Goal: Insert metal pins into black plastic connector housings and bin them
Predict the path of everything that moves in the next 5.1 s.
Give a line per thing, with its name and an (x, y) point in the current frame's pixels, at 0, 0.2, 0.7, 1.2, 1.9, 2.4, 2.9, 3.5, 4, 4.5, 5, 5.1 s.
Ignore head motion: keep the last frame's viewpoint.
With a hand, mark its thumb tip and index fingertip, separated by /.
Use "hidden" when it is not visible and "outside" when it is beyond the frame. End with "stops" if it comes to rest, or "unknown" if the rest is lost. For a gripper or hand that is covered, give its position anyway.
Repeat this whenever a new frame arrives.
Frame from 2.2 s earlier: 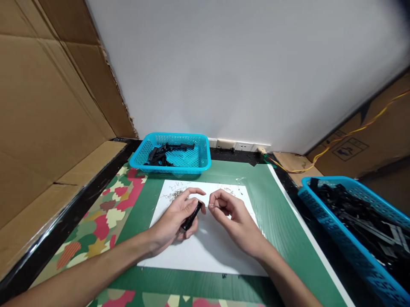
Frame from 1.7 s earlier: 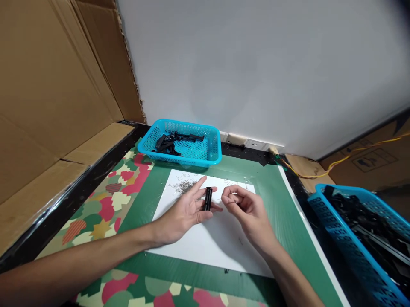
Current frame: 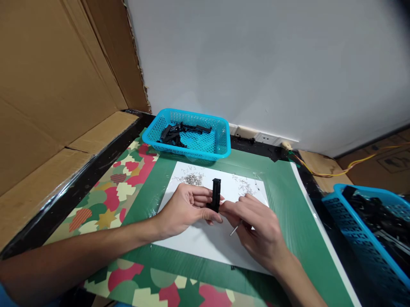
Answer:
black plastic connector housing: (216, 195) (218, 194) (225, 205) (225, 203) (220, 209) (217, 212) (218, 213) (224, 210) (234, 267) (210, 197) (205, 194) (206, 194)
thin metal insertion tool: (235, 229) (236, 229) (238, 226) (234, 222) (241, 193) (231, 194) (231, 196) (243, 193) (212, 190) (233, 183) (225, 197) (225, 198)
left hand: (227, 225)/(225, 202) (227, 217)/(227, 202) (227, 219)/(231, 226) (219, 213)/(216, 202) (214, 212)/(214, 214) (214, 213)/(212, 217) (215, 216)/(212, 217) (216, 215)/(217, 214) (215, 266)/(231, 277) (209, 198)/(212, 203) (214, 195)/(216, 201) (214, 195)/(216, 203)
right hand: (228, 208)/(220, 214) (230, 209)/(221, 211) (242, 207)/(221, 202) (238, 204)/(222, 203) (232, 196)/(229, 198) (224, 197)/(222, 204) (224, 197)/(224, 214) (236, 191)/(232, 201) (209, 196)/(208, 195) (225, 184)/(225, 187) (215, 194)/(213, 196) (216, 195)/(213, 196)

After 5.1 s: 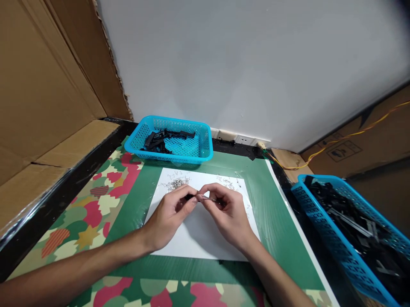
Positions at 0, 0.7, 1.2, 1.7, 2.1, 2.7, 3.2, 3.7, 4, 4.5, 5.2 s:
black plastic connector housing: (191, 197) (187, 199) (198, 201) (198, 204) (198, 204) (198, 204) (201, 204) (202, 204) (202, 205) (200, 203) (208, 198)
thin metal insertion tool: (208, 198) (206, 197) (222, 188) (214, 195) (209, 193) (209, 196) (217, 183) (212, 187) (213, 188) (213, 186) (209, 202)
left hand: (198, 197)/(201, 204) (197, 195)/(202, 203) (202, 210)/(206, 201) (203, 215)/(206, 205) (203, 215)/(205, 204) (203, 215)/(204, 203) (204, 217)/(206, 207) (203, 219)/(206, 209) (203, 219)/(207, 210) (201, 213)/(206, 205) (204, 189)/(206, 171)
right hand: (200, 196)/(198, 198) (203, 195)/(200, 196) (214, 188)/(216, 193) (208, 193)/(209, 198) (207, 194)/(207, 198) (208, 196)/(206, 198) (216, 181)/(209, 187) (209, 181)/(205, 190) (209, 183)/(204, 192) (210, 182)/(203, 190) (205, 201)/(209, 201)

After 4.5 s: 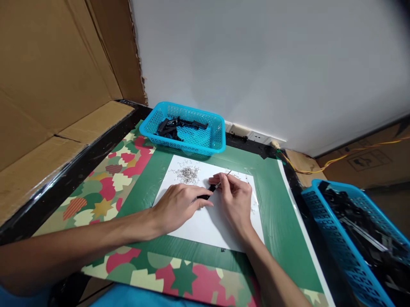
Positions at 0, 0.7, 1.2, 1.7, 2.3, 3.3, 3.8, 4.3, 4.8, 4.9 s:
black plastic connector housing: (208, 193) (218, 189) hidden hidden hidden hidden hidden hidden hidden hidden
black plastic connector housing: hidden hidden hidden hidden (204, 103) (220, 194) stops
thin metal insertion tool: (224, 178) (218, 192) (288, 215) (368, 242) (248, 196) (238, 200) (249, 193) (249, 185) (256, 178) (256, 178)
left hand: (209, 202)/(214, 195) (216, 179)/(218, 162) (198, 121)/(199, 122) unknown
right hand: (220, 174)/(212, 181) (215, 191)/(218, 192) unknown

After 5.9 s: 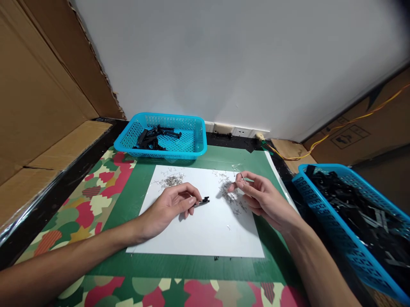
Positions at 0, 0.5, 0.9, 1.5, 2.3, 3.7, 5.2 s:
black plastic connector housing: (201, 202) (201, 202) (200, 201) (196, 196) (192, 201) (180, 211) (184, 211)
thin metal insertion tool: (243, 179) (235, 183) (232, 183) (215, 181) (212, 185) (203, 196) (194, 193)
left hand: (199, 198)/(200, 201) (198, 198)/(200, 201) (198, 197)/(200, 200) (192, 192)/(197, 196) (197, 194)/(196, 200) (185, 186)/(191, 193) (186, 185)/(188, 189)
right hand: (237, 178)/(238, 184) (234, 181)/(230, 182) (229, 183)/(228, 187) (212, 186)/(215, 191) (195, 192)/(199, 197) (195, 194)/(193, 198) (192, 197)/(189, 201)

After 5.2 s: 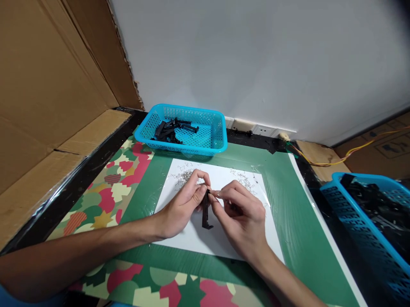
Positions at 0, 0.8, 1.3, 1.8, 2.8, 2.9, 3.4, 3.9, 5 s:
black plastic connector housing: (206, 210) (214, 190) (219, 192) (219, 197) (214, 200) (214, 201) (213, 199) (212, 199) (214, 183)
thin metal insertion tool: (217, 192) (235, 205) (251, 218) (241, 203) (228, 186) (228, 186) (227, 185) (225, 189) (244, 193)
left hand: (209, 183)/(209, 187) (214, 191)/(210, 177) (213, 198)/(212, 190) (208, 200)/(213, 197) (208, 202)/(213, 203) (209, 202)/(214, 203) (210, 202)/(213, 202) (208, 202)/(212, 203) (205, 190)/(207, 182)
right hand: (214, 196)/(210, 200) (227, 194)/(221, 193) (231, 193)/(224, 194) (236, 193)/(219, 182) (220, 187)/(219, 201) (219, 186)/(220, 201) (218, 186)/(219, 202) (216, 190)/(213, 202) (244, 201)/(244, 208)

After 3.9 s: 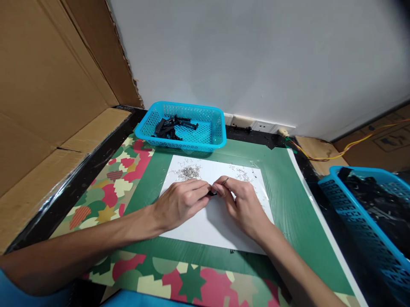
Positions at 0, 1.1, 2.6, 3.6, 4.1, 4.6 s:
black plastic connector housing: (212, 193) (214, 177) (197, 166) (185, 159) (201, 171) (209, 188)
thin metal insertion tool: (224, 182) (243, 187) (235, 186) (197, 180) (221, 164) (222, 172)
left hand: (208, 196)/(212, 197) (205, 184)/(206, 176) (191, 165)/(190, 161) (183, 160)/(181, 158) (200, 178)/(199, 174) (208, 194)/(209, 191)
right hand: (215, 183)/(213, 195) (243, 195)/(243, 201) (235, 185)/(231, 192) (202, 183)/(200, 186) (217, 167)/(221, 176) (218, 173)/(222, 183)

